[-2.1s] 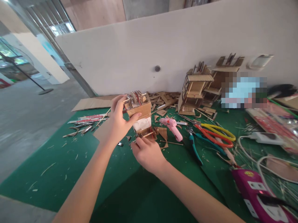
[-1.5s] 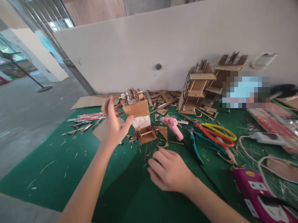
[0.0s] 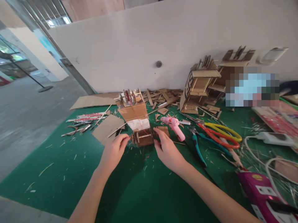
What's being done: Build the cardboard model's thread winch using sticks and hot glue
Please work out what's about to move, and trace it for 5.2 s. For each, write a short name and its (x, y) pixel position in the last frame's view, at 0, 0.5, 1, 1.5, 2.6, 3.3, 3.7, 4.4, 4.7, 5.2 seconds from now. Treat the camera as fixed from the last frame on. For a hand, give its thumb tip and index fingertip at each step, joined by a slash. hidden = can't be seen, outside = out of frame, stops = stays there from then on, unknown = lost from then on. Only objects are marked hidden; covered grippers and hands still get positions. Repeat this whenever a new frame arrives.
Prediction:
right hand: (156, 140)/(153, 129) (144, 146)/(150, 148) (152, 141)/(154, 144) (153, 143)/(154, 147) (153, 143)/(154, 148) (152, 144)/(154, 148) (152, 144)/(153, 148) (152, 144)/(153, 147) (158, 152)/(162, 150) (175, 133)/(182, 130)

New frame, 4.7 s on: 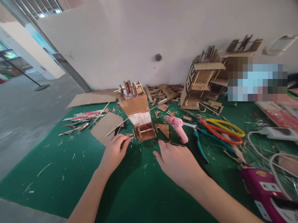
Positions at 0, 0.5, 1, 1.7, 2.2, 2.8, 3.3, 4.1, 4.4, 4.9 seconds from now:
pink hot glue gun: (177, 125) (175, 122) (177, 135) (163, 140) stops
right hand: (159, 150)/(162, 148) (175, 130)/(182, 126) (176, 141)/(177, 148) (165, 145)/(167, 148) (165, 146)/(166, 149) (165, 146)/(166, 149) stops

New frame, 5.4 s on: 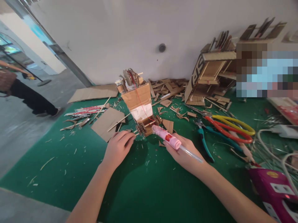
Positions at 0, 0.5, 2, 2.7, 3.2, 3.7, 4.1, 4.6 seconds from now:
pink hot glue gun: (167, 137) (167, 137) (167, 137) (184, 116) (180, 115) stops
left hand: (133, 138)/(135, 136) (132, 137)/(135, 135) (132, 134)/(133, 132) (131, 133)/(132, 131) (131, 134)/(133, 133) stops
right hand: (167, 142)/(171, 147) (167, 143)/(168, 145) (167, 142)/(170, 146) (177, 119)/(178, 118) (179, 125)/(190, 128) (155, 127)/(153, 128) (159, 132)/(157, 132) (156, 132)/(156, 126)

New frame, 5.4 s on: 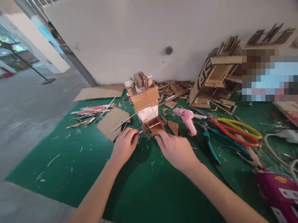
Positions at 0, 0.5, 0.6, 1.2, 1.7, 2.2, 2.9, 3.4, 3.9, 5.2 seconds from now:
cardboard tower model with thread winch: (147, 106) (147, 106) (149, 107) (152, 108) (153, 110) (152, 108) (154, 108) (154, 109) (153, 110) (152, 111)
right hand: (159, 137)/(162, 139) (165, 144)/(164, 147) (165, 144)/(164, 148) (165, 146)/(161, 149) (164, 145)/(163, 149) (169, 142)/(168, 146) (170, 139)/(170, 145) (168, 140)/(168, 145) (167, 142)/(165, 145) (167, 140)/(166, 143)

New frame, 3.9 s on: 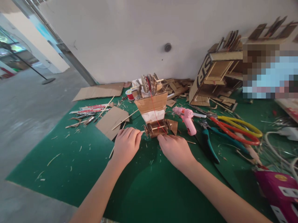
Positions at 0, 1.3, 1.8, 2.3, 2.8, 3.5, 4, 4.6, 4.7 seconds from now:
left hand: (140, 134)/(140, 135) (138, 130)/(140, 128) (139, 134)/(141, 133) (140, 138)/(141, 139) (139, 134)/(138, 136) (137, 133)/(139, 131) stops
right hand: (166, 140)/(164, 144) (166, 138)/(165, 142) (166, 138)/(165, 141) (165, 138)/(164, 141) (167, 139)/(164, 139) (168, 137)/(165, 139) (167, 136)/(166, 138) (166, 136)/(166, 135) (166, 136)/(166, 135)

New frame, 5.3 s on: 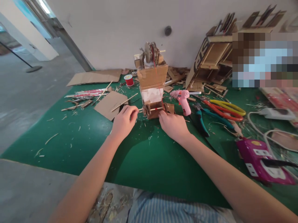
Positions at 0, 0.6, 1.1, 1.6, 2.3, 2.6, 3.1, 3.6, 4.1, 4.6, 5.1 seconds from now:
pink hot glue gun: (182, 98) (182, 98) (182, 98) (182, 98) (183, 98) (191, 91) (185, 114) (177, 116) (177, 116) stops
right hand: (163, 116)/(163, 117) (163, 116)/(163, 118) (164, 117)/(164, 120) (164, 116)/(165, 120) (182, 107)/(191, 108) (187, 97)/(189, 100) (181, 122)/(183, 129) (175, 122)/(176, 125) (175, 123)/(175, 126) stops

